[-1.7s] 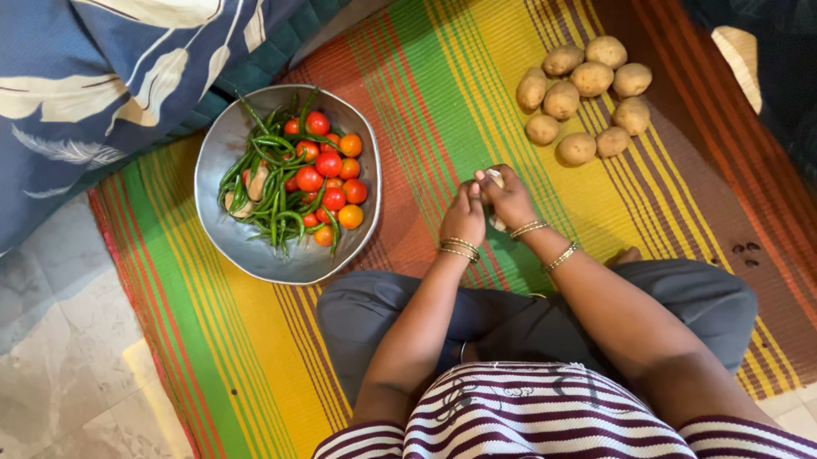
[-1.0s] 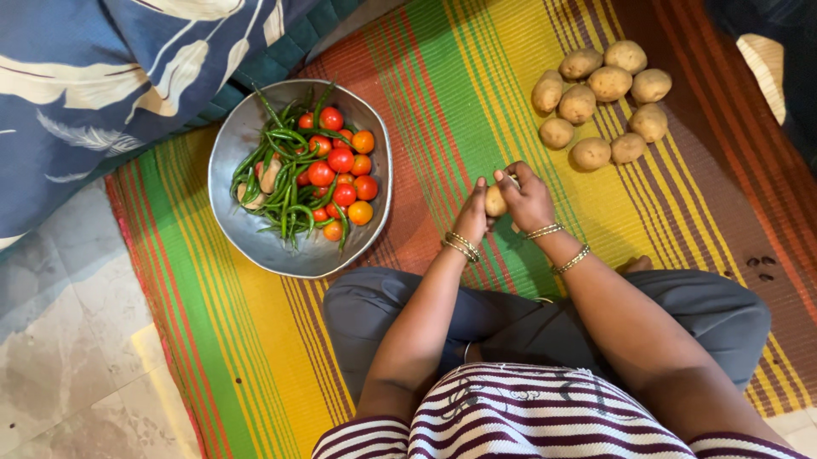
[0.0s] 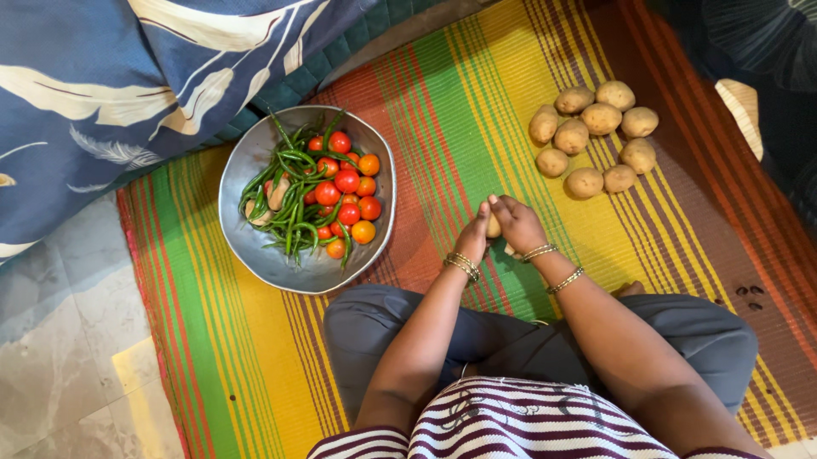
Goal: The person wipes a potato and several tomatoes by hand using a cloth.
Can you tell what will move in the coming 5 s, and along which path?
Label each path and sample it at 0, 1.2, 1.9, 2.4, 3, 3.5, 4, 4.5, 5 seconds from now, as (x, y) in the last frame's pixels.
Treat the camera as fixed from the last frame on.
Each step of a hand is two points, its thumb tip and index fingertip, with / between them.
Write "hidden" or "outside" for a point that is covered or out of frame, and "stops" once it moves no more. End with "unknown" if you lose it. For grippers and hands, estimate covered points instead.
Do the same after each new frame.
small brown potato: (493, 224) (494, 206) (494, 213) (494, 219) (479, 209) (482, 209) (478, 212) (475, 216) (481, 220)
small white cloth: (509, 247) (514, 203) (510, 240) (514, 231) (511, 231) (507, 229) (508, 225) (503, 219) (501, 221)
left hand: (484, 203)/(497, 228) (493, 216)/(489, 199) (487, 206)/(493, 213) (483, 210)/(492, 219) (452, 194)/(470, 210) (469, 193)/(471, 202) (481, 195)/(471, 204) (482, 197)/(468, 210) (471, 194)/(472, 208)
right hand: (493, 200)/(493, 206) (499, 197)/(504, 197) (493, 201)/(492, 219) (502, 195)/(499, 208) (491, 214)/(479, 190) (489, 213)/(479, 196) (496, 218)/(488, 205) (494, 228)/(492, 218) (494, 230)/(496, 224)

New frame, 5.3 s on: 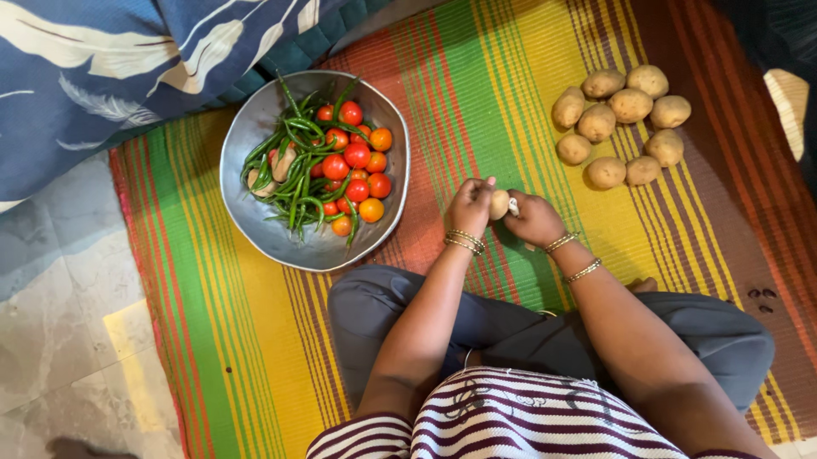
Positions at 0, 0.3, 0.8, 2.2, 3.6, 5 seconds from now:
small white cloth: (513, 207) (514, 210) (515, 215) (529, 250) (511, 224) (516, 214)
left hand: (494, 181)/(490, 191) (511, 193)/(496, 194) (495, 191)/(492, 200) (523, 208)/(483, 196) (496, 195)/(492, 196) (485, 185)/(504, 224)
right hand: (506, 216)/(508, 207) (506, 220)/(504, 193) (495, 230)/(503, 203) (509, 223)/(511, 212) (505, 208)/(492, 180) (500, 193)/(499, 187)

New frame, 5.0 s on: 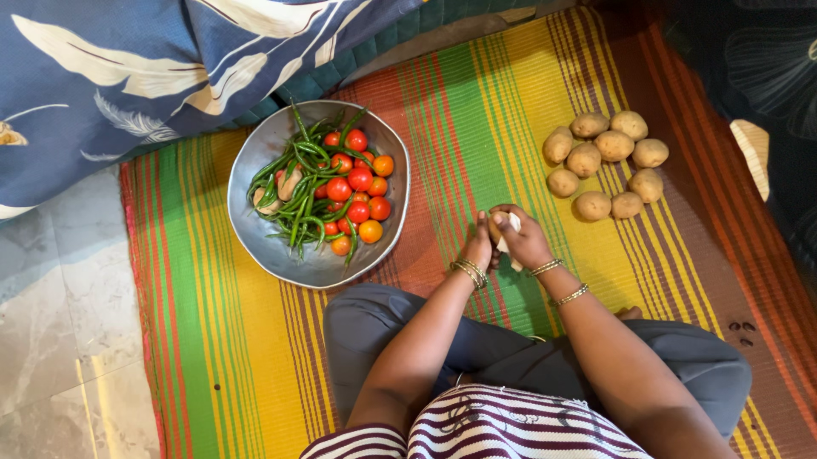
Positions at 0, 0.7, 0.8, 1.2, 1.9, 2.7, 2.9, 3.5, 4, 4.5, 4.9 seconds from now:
small brown potato: (497, 227) (514, 231) (509, 229) (494, 232) (503, 227) (503, 223) (502, 224) (481, 221) (498, 242) (611, 185) (633, 161)
small white cloth: (509, 237) (526, 243) (524, 242) (510, 240) (520, 236) (521, 240) (522, 241) (507, 235) (514, 249) (630, 182) (643, 168)
left hand: (480, 210)/(497, 247) (500, 212)/(504, 251) (494, 215)/(503, 249) (482, 217)/(499, 235) (505, 221)/(521, 226) (484, 222)/(501, 235) (483, 221)/(500, 232) (459, 204)/(488, 219) (485, 224)/(489, 229) (506, 260)/(465, 220) (511, 263)/(463, 222)
right hand: (495, 217)/(494, 212) (529, 201)/(527, 214) (524, 203)/(524, 215) (492, 224)/(489, 221) (513, 206)/(509, 222) (510, 209)/(508, 212) (511, 209)/(502, 218) (485, 237)/(486, 228) (494, 254)/(506, 231) (608, 189)/(613, 180) (627, 163)/(647, 156)

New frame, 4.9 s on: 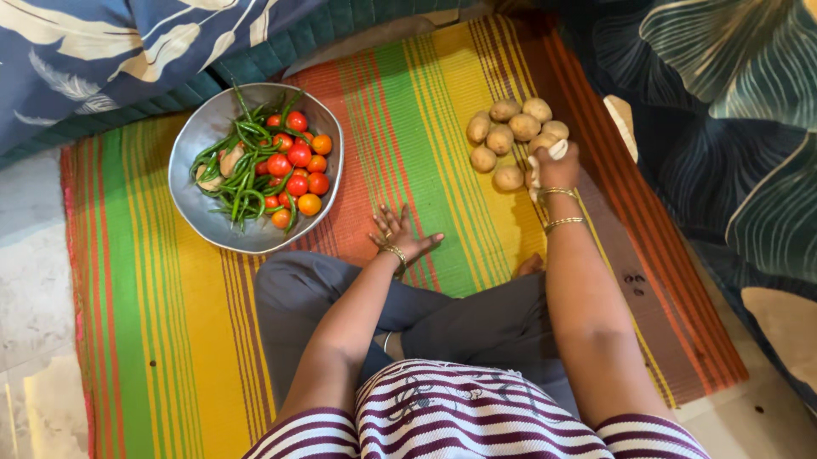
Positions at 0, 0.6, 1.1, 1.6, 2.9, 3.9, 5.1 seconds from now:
small brown potato: (541, 144) (523, 149) (535, 150) stops
small white cloth: (551, 153) (533, 154) (548, 145) (511, 193) (533, 199) (544, 193) (462, 220)
left hand: (443, 238)/(401, 204) (439, 234)/(400, 206) (437, 233)/(400, 205) (437, 234)/(402, 206) (435, 234)/(402, 207) (435, 233)/(404, 206) (264, 166)/(244, 155)
right hand: (538, 148)/(555, 144) (522, 151)/(534, 151) (536, 140)/(541, 143) (504, 181)/(510, 180) (524, 173)/(538, 173) (536, 169)/(557, 165) (440, 243)/(467, 198)

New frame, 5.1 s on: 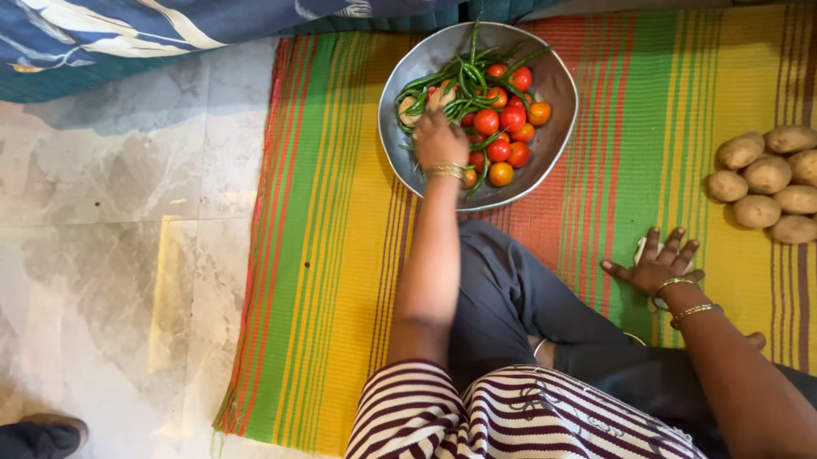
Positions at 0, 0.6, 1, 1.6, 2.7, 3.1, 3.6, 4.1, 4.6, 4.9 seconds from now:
small white cloth: (641, 251) (645, 249) (642, 248) (646, 255) (650, 275) (683, 298) outside outside outside (726, 336)
oval tan potato: (410, 111) hidden hidden hidden (411, 140) (589, 333) outside outside outside (723, 413)
left hand: (454, 123)/(439, 105) (403, 107)/(397, 107) (429, 137)/(397, 108) (423, 139)/(402, 121) (401, 107)/(417, 114) (568, 255)/(588, 275) (689, 446)/(721, 431) outside outside (635, 265)/(658, 275)
right hand: (602, 266)/(656, 227) (603, 273)/(655, 228) (600, 273)/(653, 225) (603, 277)/(661, 231) (655, 292)/(653, 266) (669, 309)/(693, 285) outside outside outside (659, 351)/(745, 321)

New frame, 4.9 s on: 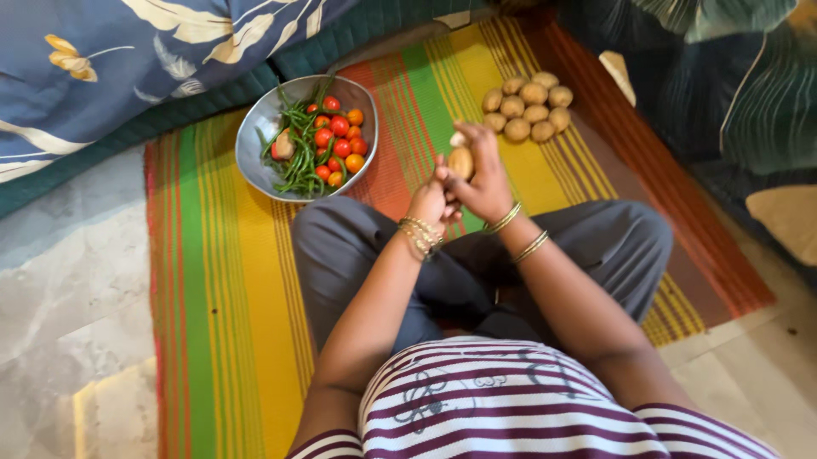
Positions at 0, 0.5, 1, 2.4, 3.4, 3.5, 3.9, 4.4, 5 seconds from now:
small white cloth: (457, 139) (510, 169) (506, 166) (509, 175) hidden hidden hidden (463, 197) (465, 201)
oval tan potato: (461, 163) (507, 174) (503, 175) (506, 184) (474, 165) (468, 173) (464, 178) (452, 175) (452, 177)
left hand: (437, 165)/(454, 168) (455, 245)/(448, 250) (451, 249)/(450, 247) (443, 278)/(450, 261) (486, 183)/(469, 137) (487, 185)/(472, 142) (477, 179)/(457, 149) (452, 166)/(444, 170) (448, 171)/(446, 167)
right hand: (438, 170)/(458, 125) (508, 152)/(509, 155) (500, 156)/(503, 156) (503, 162)/(505, 163) (480, 142)/(471, 152) (474, 156)/(463, 166) (475, 169)/(468, 174) (464, 159)/(458, 167) (460, 159)/(452, 177)

